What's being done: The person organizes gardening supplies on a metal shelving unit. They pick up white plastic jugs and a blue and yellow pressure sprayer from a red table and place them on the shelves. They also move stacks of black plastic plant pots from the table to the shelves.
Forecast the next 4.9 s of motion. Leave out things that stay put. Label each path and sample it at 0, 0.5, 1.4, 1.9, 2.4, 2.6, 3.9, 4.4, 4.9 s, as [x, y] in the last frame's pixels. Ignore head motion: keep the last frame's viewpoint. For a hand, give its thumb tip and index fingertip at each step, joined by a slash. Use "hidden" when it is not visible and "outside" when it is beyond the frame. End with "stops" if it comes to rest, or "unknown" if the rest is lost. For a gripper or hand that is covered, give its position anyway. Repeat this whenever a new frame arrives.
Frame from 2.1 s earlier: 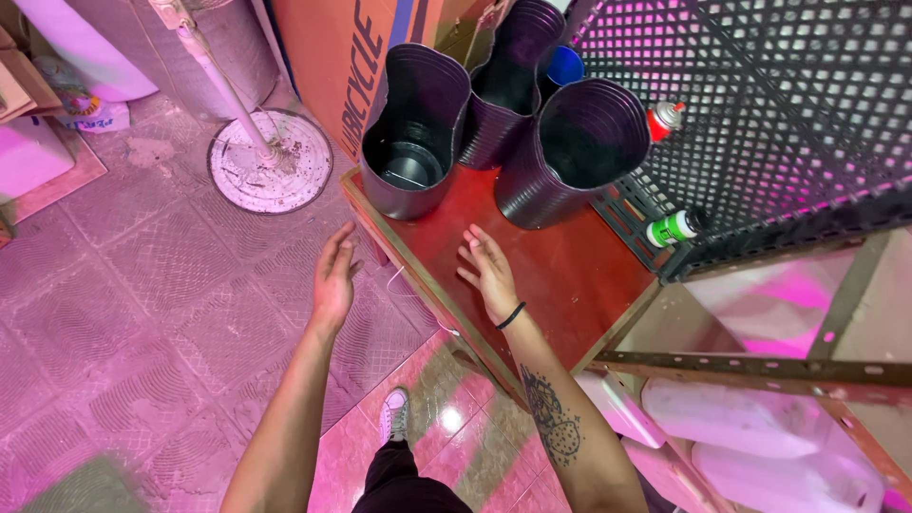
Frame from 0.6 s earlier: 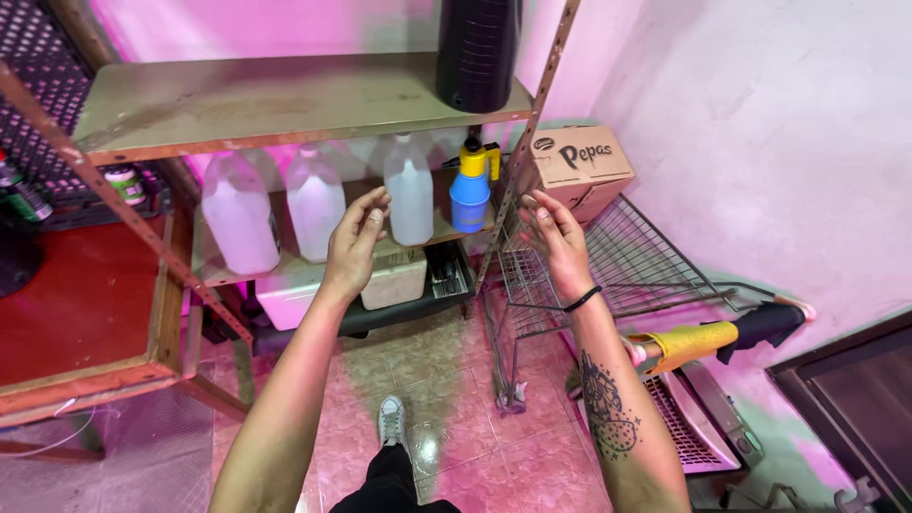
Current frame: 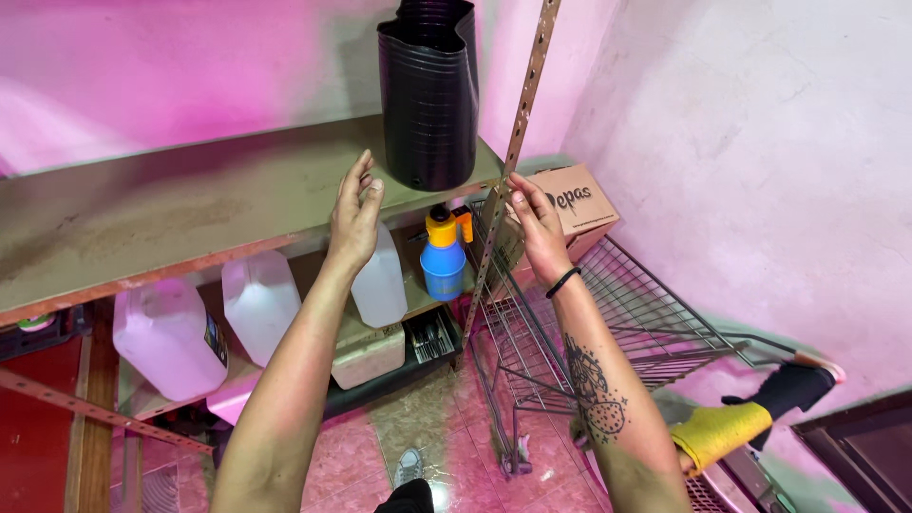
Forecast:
black plastic plant pot: [429, 97] [433, 101] [343, 229] [127, 422] outside outside outside stops
left hand: [376, 183]/[368, 153] [408, 129]/[376, 95] [279, 316]/[243, 267] outside outside outside outside outside outside
right hand: [514, 194]/[512, 174] [483, 112]/[486, 103] [408, 249]/[397, 232] [161, 443]/[175, 396] outside outside outside outside/[84, 509] [254, 487]/[257, 464]

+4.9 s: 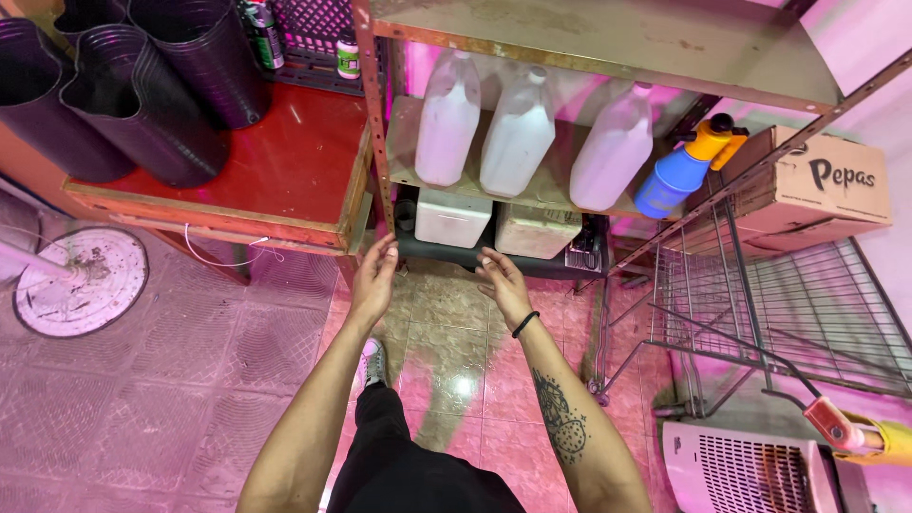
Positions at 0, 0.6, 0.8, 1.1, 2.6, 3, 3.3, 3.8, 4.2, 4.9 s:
white plastic jug with label: [447, 120] [447, 120] [447, 120] [460, 120] [324, 158] [287, 111] [286, 71] [286, 55] [281, 61] [281, 61]
left hand: [393, 251]/[393, 232] [425, 150]/[418, 135] [432, 131]/[423, 117] [437, 120]/[430, 111] [297, 184]/[285, 167] [255, 134]/[249, 122] [253, 91]/[252, 85] [253, 77]/[254, 73] [246, 111]/[248, 105] [365, 256]/[367, 239]
right hand: [484, 259]/[483, 247] [496, 171]/[497, 169] [489, 141]/[495, 138] [486, 118]/[490, 119] [352, 177]/[363, 163] [301, 135]/[321, 127] [290, 95]/[315, 87] [283, 76]/[312, 71] [307, 119]/[327, 111] [468, 268]/[468, 252]

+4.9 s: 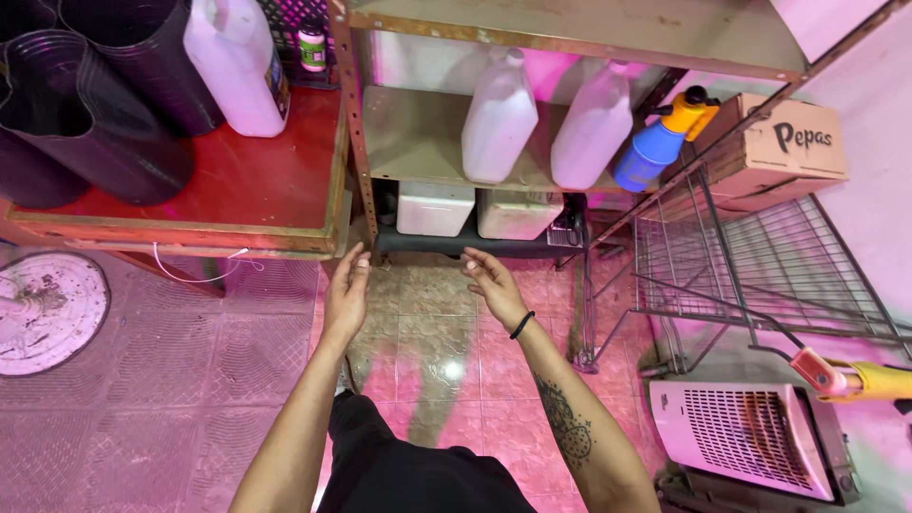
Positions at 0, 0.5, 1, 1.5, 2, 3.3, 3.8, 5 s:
white plastic jug: [499, 117] [499, 117] [499, 117] [499, 117] [505, 127] [371, 189] [316, 122] [315, 79]
left hand: [362, 262]/[361, 243] [439, 253]/[435, 237] [468, 186]/[458, 175] [486, 123]/[471, 111] [486, 132]/[474, 120] [339, 223]/[328, 203] [277, 140]/[272, 129] [269, 133]/[264, 121]
right hand: [469, 263]/[466, 246] [547, 267]/[542, 253] [552, 201]/[547, 196] [539, 127]/[540, 125] [537, 132]/[536, 132] [408, 213]/[414, 195] [332, 142]/[351, 134] [326, 152]/[349, 136]

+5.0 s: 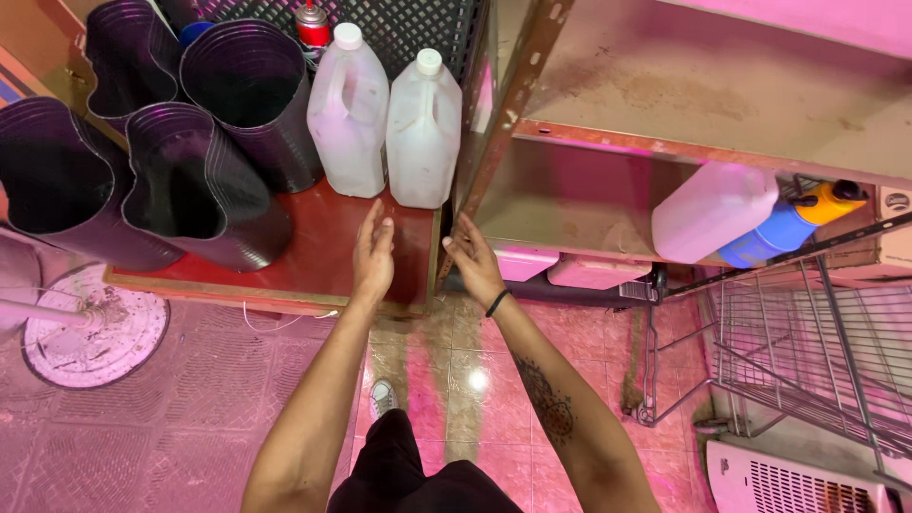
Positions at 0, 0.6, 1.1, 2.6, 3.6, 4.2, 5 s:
white plastic jug: [714, 211] [714, 211] [714, 211] [709, 213] [644, 325] [473, 297] [359, 216]
left hand: [388, 219]/[379, 199] [487, 366]/[482, 339] [612, 387]/[605, 363] [710, 215]/[690, 195] [648, 374]/[623, 337] [465, 368]/[442, 331] [314, 256]/[306, 229]
right hand: [442, 238]/[460, 212] [597, 383]/[594, 356] [710, 420]/[701, 395] [761, 223]/[748, 217] [705, 384]/[697, 355] [523, 353]/[526, 320] [368, 267]/[392, 239]

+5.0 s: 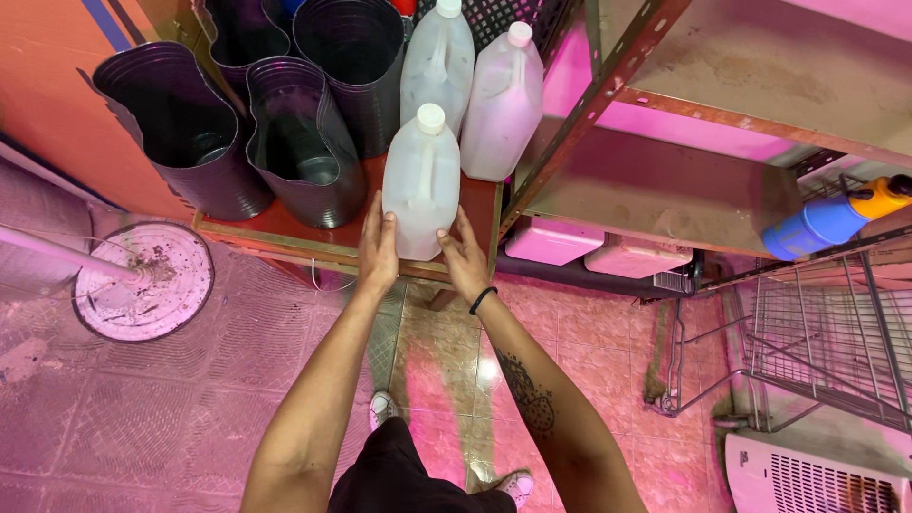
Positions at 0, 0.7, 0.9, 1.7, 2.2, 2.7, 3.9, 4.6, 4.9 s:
white plastic jug: [422, 185] [406, 174] stops
blue and yellow pressure sprayer: [831, 219] [831, 219] [831, 219] [831, 219] [831, 219] [831, 219] [796, 301] [641, 314] [560, 289]
left hand: [389, 215]/[380, 190] [384, 241]/[376, 216] [425, 287]/[421, 262] [702, 371]/[702, 353] [796, 300]/[782, 286] [797, 231]/[780, 218] [783, 314]/[757, 283] [626, 337]/[595, 306] [546, 311]/[517, 281]
right hand: [440, 229]/[460, 205] [468, 257]/[481, 231] [518, 295]/[522, 268] [784, 407]/[773, 387] [847, 342]/[837, 331] [831, 252]/[829, 248] [799, 322]/[811, 304] [656, 339]/[665, 306] [576, 312]/[586, 278]

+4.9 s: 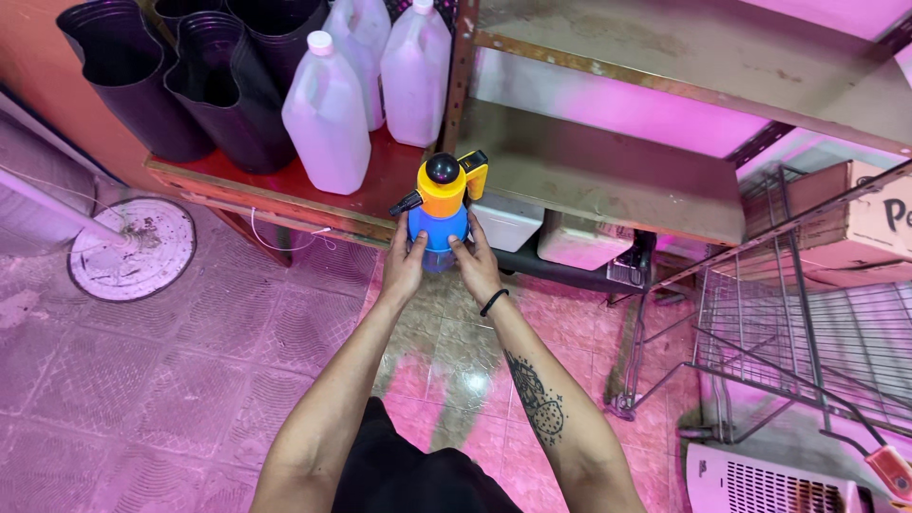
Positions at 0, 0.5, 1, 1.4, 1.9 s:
blue and yellow pressure sprayer: [439, 211] [388, 174] [391, 150] [384, 149] [384, 149]
left hand: [425, 231]/[406, 207] [374, 193]/[363, 174] [376, 171]/[367, 151] [365, 196]/[352, 173] [391, 328]/[383, 313]
right hand: [452, 233]/[472, 209] [398, 196]/[420, 175] [398, 172]/[419, 154] [414, 192]/[432, 173] [594, 288]/[602, 265]

